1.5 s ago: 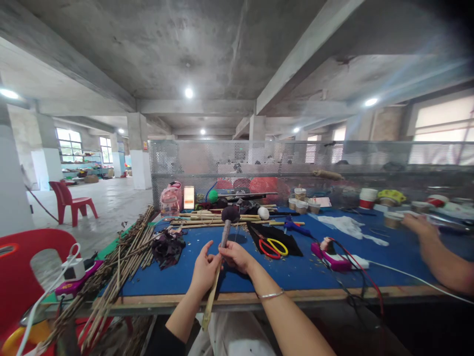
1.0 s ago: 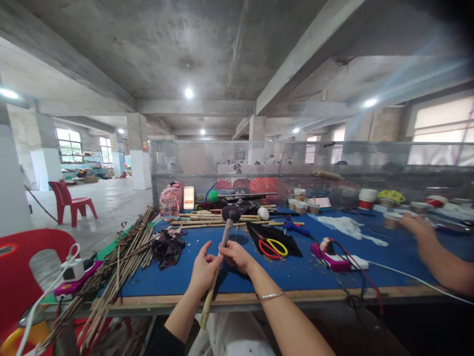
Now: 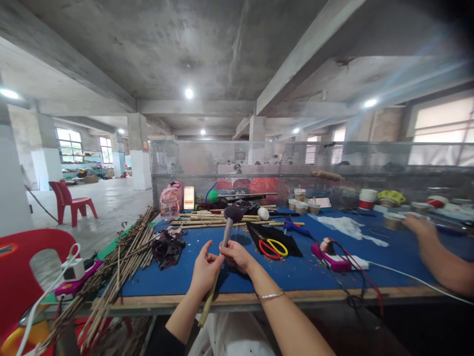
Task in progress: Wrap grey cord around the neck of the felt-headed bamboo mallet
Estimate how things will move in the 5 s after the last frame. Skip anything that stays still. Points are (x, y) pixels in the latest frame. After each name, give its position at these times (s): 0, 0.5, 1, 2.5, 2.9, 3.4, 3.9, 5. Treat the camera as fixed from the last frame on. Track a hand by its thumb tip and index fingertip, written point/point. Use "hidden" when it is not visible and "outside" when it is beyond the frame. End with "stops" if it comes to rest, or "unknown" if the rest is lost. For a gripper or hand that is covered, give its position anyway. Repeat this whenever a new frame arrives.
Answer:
felt-headed bamboo mallet: (221, 256) (221, 257) (221, 257) (220, 256) (219, 256) (217, 253) (212, 253) (220, 253)
left hand: (223, 255)/(212, 241) (224, 256)/(212, 242) (224, 256)/(212, 242) (225, 256)/(215, 244) (223, 253)/(215, 244) (221, 251)/(218, 245) (215, 247)/(216, 252) (223, 250)/(224, 259)

